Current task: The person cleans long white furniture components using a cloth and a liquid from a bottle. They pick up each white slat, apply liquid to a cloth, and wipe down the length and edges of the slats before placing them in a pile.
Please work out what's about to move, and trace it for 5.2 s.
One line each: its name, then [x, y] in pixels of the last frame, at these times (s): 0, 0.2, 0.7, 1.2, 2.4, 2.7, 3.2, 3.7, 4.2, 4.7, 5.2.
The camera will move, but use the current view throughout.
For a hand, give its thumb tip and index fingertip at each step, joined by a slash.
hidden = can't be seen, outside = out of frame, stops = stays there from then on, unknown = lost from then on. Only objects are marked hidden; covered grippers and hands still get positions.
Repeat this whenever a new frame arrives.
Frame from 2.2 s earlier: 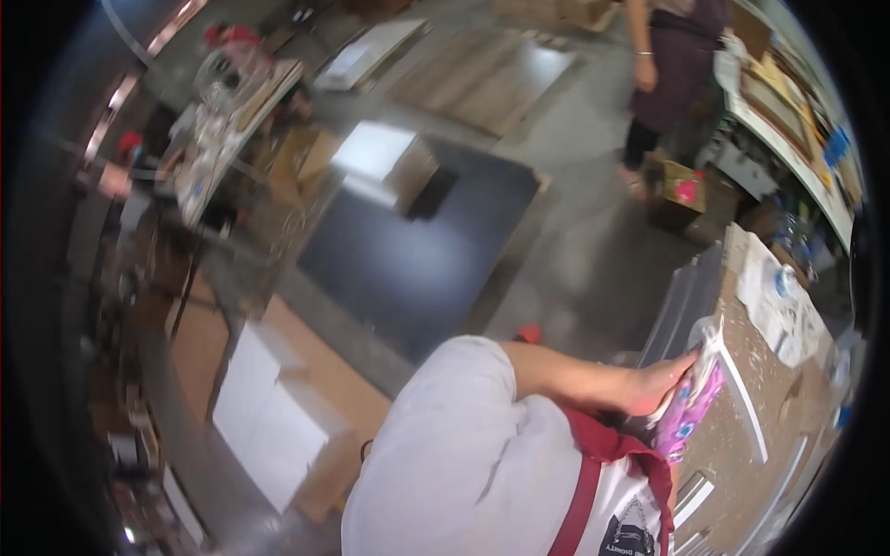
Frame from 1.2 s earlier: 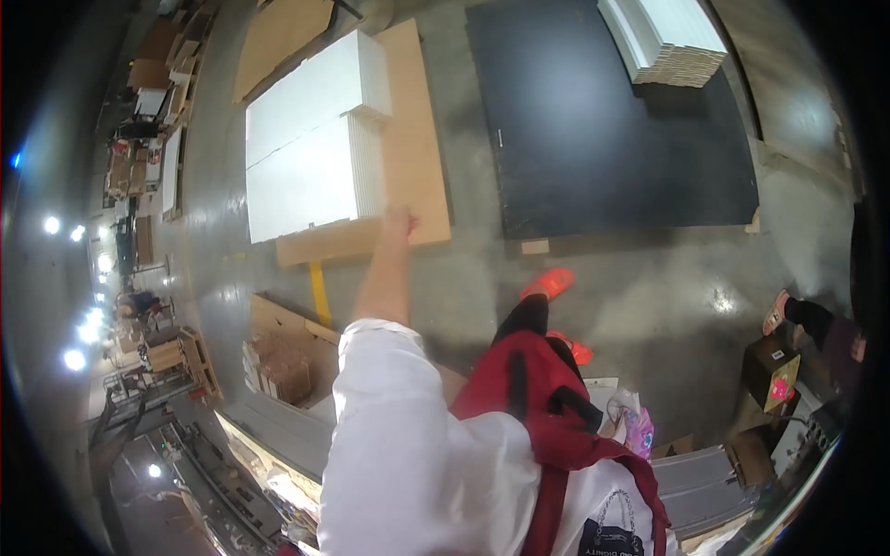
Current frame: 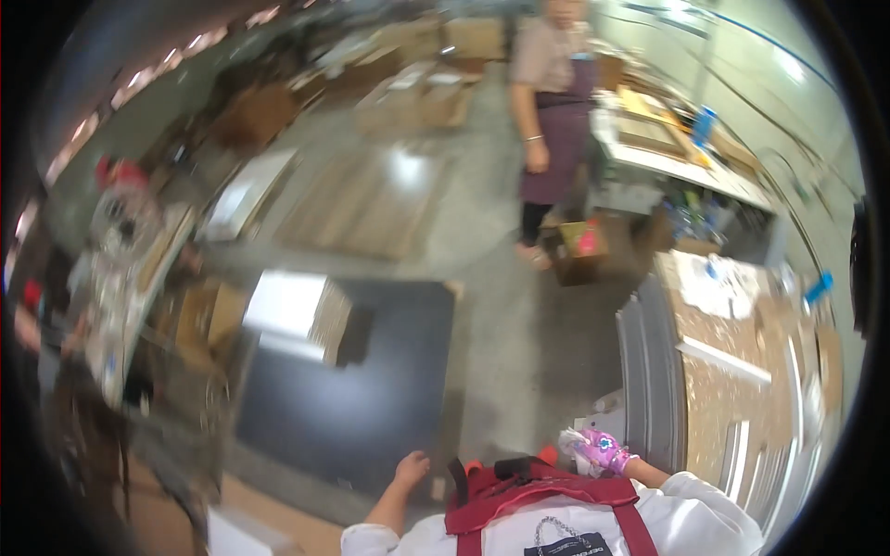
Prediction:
off-white wiping cloth: [573, 443] [594, 451] [677, 418] [702, 341] [714, 387] [727, 371] [714, 381] [718, 385] [678, 497] [679, 537] [729, 471]
long white slat: [726, 359] [726, 359] [726, 359] [732, 362] [715, 354] [709, 367] [702, 375] [724, 360] [736, 361] stops
small stack of white slats: [733, 459] [733, 459] [733, 459] [733, 459] [733, 459] [733, 459] [733, 459] [733, 459] [733, 459] [730, 513] [739, 513]
left hand: [428, 462]/[423, 456] [442, 418]/[438, 412] [602, 379]/[607, 372] [665, 356]/[665, 350] [641, 343]/[655, 308] [632, 365]/[648, 333] [626, 377]/[637, 355] [656, 352]/[663, 338] [730, 383]/[721, 387] [724, 451]/[724, 437] [648, 338]/[657, 312]
right hand: [571, 445]/[569, 442] [596, 453]/[588, 450] [676, 438]/[679, 422] [694, 372]/[704, 343] [727, 373]/[725, 380] [726, 388]/[736, 367] [706, 389]/[707, 375] [697, 398]/[703, 384] [690, 513]/[688, 504] [686, 546]/[693, 543] [744, 478]/[744, 469]

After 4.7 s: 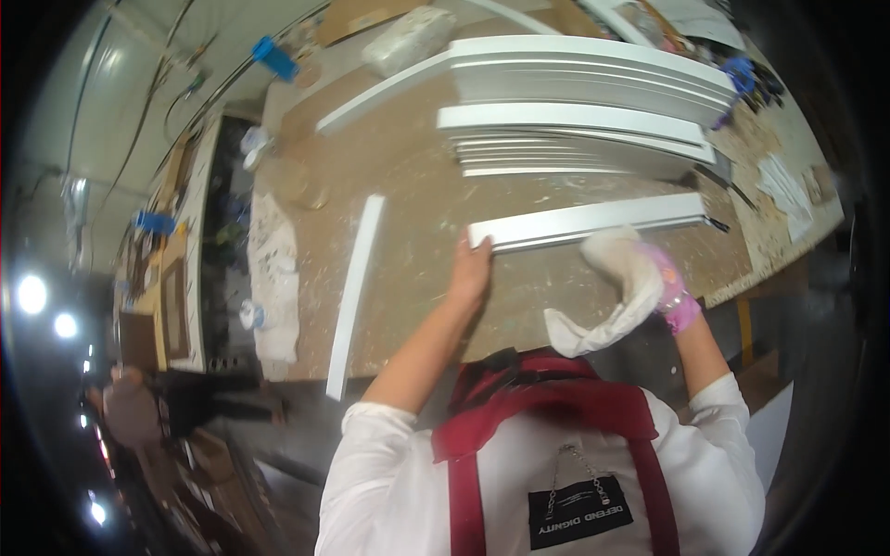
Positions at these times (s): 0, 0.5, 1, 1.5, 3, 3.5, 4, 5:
off-white wiping cloth: [612, 285] [519, 282] [408, 305] [454, 188] [417, 220] [440, 196] [432, 193] [418, 200]
long white slat: [353, 292] [353, 292] [368, 293] [374, 294] [378, 289] [373, 306] [379, 292] [366, 298]
left hand: [485, 239]/[465, 228] [354, 392]/[324, 375] [384, 376]/[362, 363] [389, 372]/[369, 360] [389, 378]/[345, 364] [392, 373]/[353, 358] [393, 371]/[356, 353] [385, 374]/[358, 359]
right hand: [628, 271]/[624, 248] [535, 255]/[517, 237] [396, 289]/[389, 268] [432, 178]/[422, 165] [396, 247]/[389, 239] [430, 203]/[415, 186] [424, 210]/[413, 195] [401, 222]/[393, 213]

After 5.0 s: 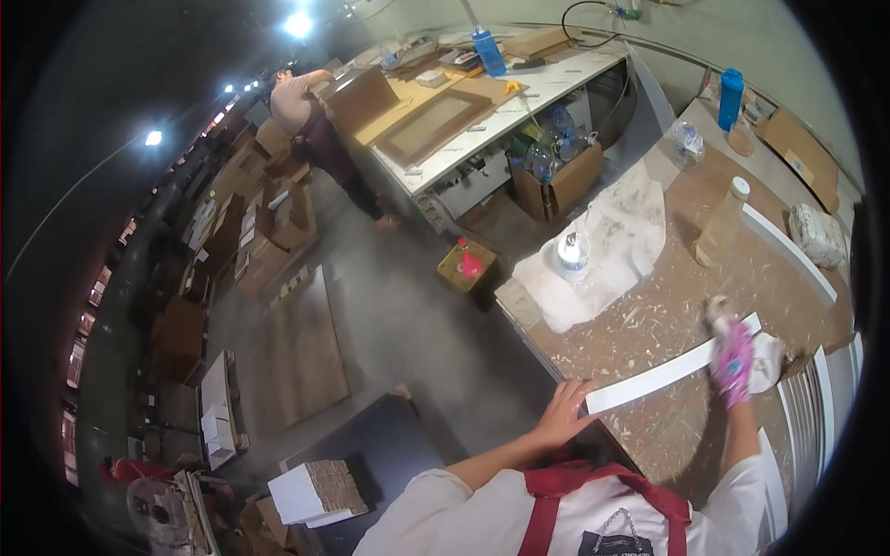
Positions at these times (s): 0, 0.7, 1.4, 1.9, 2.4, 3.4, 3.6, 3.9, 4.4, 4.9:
off-white wiping cloth: [744, 347] [704, 338] [619, 380] [556, 425] [729, 422] [738, 390] [783, 401] [762, 371] [793, 161] [763, 209]
long white slat: [679, 370] [661, 372] [633, 249] [657, 314] [688, 369] stops
left hand: [598, 413]/[598, 381] [585, 413]/[590, 412] [469, 357]/[484, 362] [535, 371]/[549, 371] [604, 405]/[608, 392] [719, 350]/[715, 345] [743, 347]/[735, 351] [755, 316]/[760, 327] [708, 255]/[696, 223] [737, 262]/[736, 223]
right hand: [722, 343]/[723, 330] [706, 337]/[709, 313] [637, 376]/[633, 366] [588, 419]/[575, 414] [772, 407]/[764, 387] [781, 399]/[776, 383] [803, 411]/[801, 386] [774, 406]/[774, 380] [790, 206]/[798, 171] [776, 233]/[781, 211]

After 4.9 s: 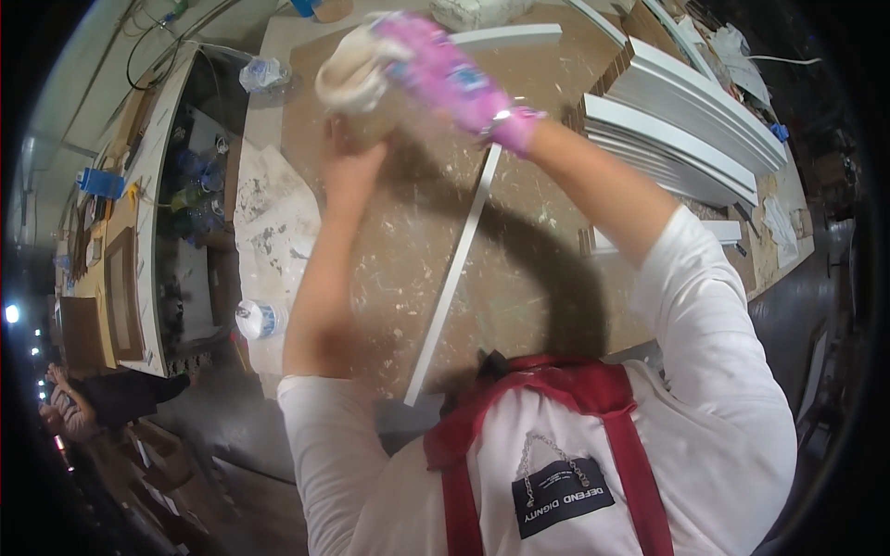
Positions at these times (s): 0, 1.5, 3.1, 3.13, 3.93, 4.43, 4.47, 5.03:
off-white wiping cloth: [355, 69] [548, 212] [419, 324] [417, 314] [464, 105] [497, 107] [488, 108] [417, 276]
long white slat: [456, 264] [456, 264] [458, 250] [458, 244] [447, 251] [450, 261] [449, 264] [447, 280]
clear liquid bottle with white cap: [357, 128] [315, 127] [314, 147] stops
left hand: [395, 133]/[359, 101] [340, 143]/[299, 128] [426, 376]/[409, 374] [425, 375]/[408, 374] [405, 388]/[398, 394] [409, 388]/[400, 390] [408, 389]/[400, 391] [419, 400]/[419, 396]
right hand: [395, 73]/[384, 42] [594, 207]/[556, 200] [451, 316]/[429, 317] [448, 309]/[427, 306] [497, 129]/[488, 109] [518, 123]/[506, 109] [513, 130]/[498, 111] [462, 292]/[454, 268]

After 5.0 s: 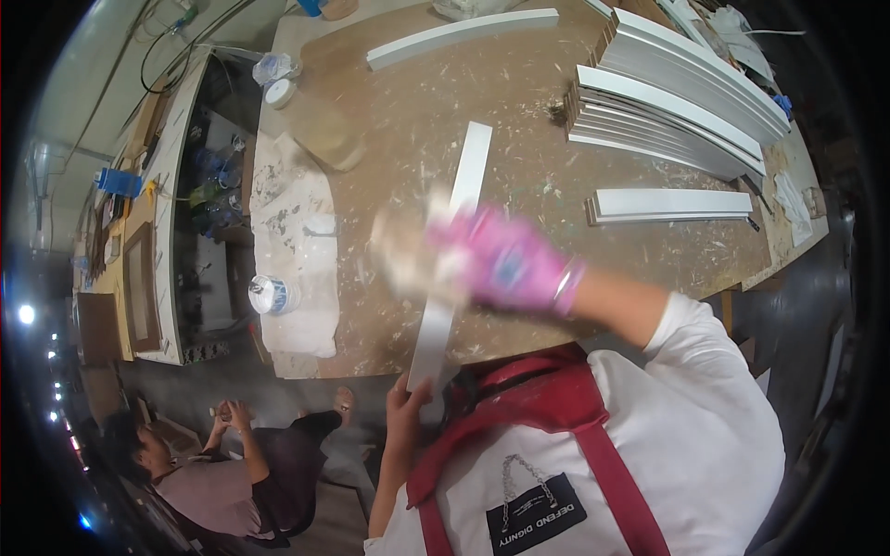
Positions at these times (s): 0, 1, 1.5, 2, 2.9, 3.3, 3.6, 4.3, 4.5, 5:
off-white wiping cloth: [414, 250] [443, 185] [457, 207] [460, 321] [448, 351] [450, 242] [443, 300] [430, 319] [446, 209] [465, 146]
long white slat: [448, 257] [445, 281] [448, 271] [458, 263] [459, 288] [458, 294] [448, 266] [461, 272] [458, 284] [458, 287]
left hand: [427, 383]/[428, 379] [447, 376]/[454, 374] [449, 387]/[453, 389] [448, 387]/[456, 385] [429, 374]/[453, 356] [442, 375]/[464, 365] [447, 391]/[464, 382] [453, 392]/[427, 376] [456, 390]/[427, 381] [458, 384]/[430, 371]
right hand: [461, 264]/[452, 240] [450, 217]/[447, 207] [466, 237]/[472, 226] [471, 307]/[465, 307] [462, 351]/[450, 338] [475, 291]/[459, 276] [457, 309]/[448, 291] [456, 351]/[442, 332] [462, 232]/[457, 228] [472, 170]/[470, 156]

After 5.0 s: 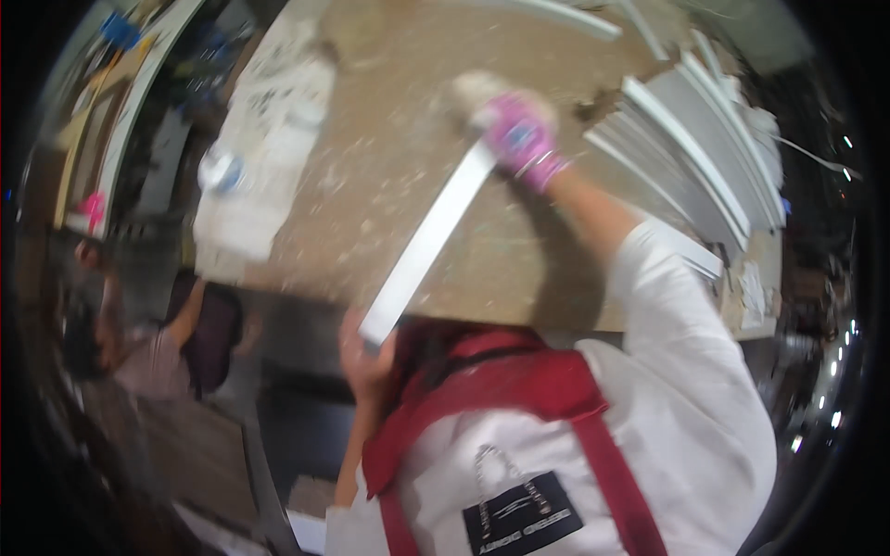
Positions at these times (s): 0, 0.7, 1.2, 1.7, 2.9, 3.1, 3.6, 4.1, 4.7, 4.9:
off-white wiping cloth: [489, 100] [406, 235] [472, 149] [453, 148] [471, 147] [552, 76] [541, 77] [478, 220] [527, 260] [528, 261]
long white slat: [438, 222] [455, 203] [442, 229] [448, 217] [462, 203] [473, 184] [475, 182] [467, 186] [445, 207] [455, 180]
left hand: [388, 335]/[364, 310] [412, 308]/[367, 277] [406, 322]/[373, 293] [399, 328]/[377, 302] [431, 293]/[423, 256] [433, 293]/[423, 256] [432, 293]/[425, 258] [424, 290]/[419, 257] [448, 253]/[417, 211] [439, 240]/[417, 207]
right hand: [486, 125]/[488, 112] [435, 280]/[416, 263] [485, 180]/[471, 158] [446, 178]/[443, 160] [485, 188]/[473, 166] [554, 91]/[556, 75] [547, 86]/[549, 76] [504, 242]/[501, 230] [533, 291]/[529, 277] [541, 304]/[530, 282]

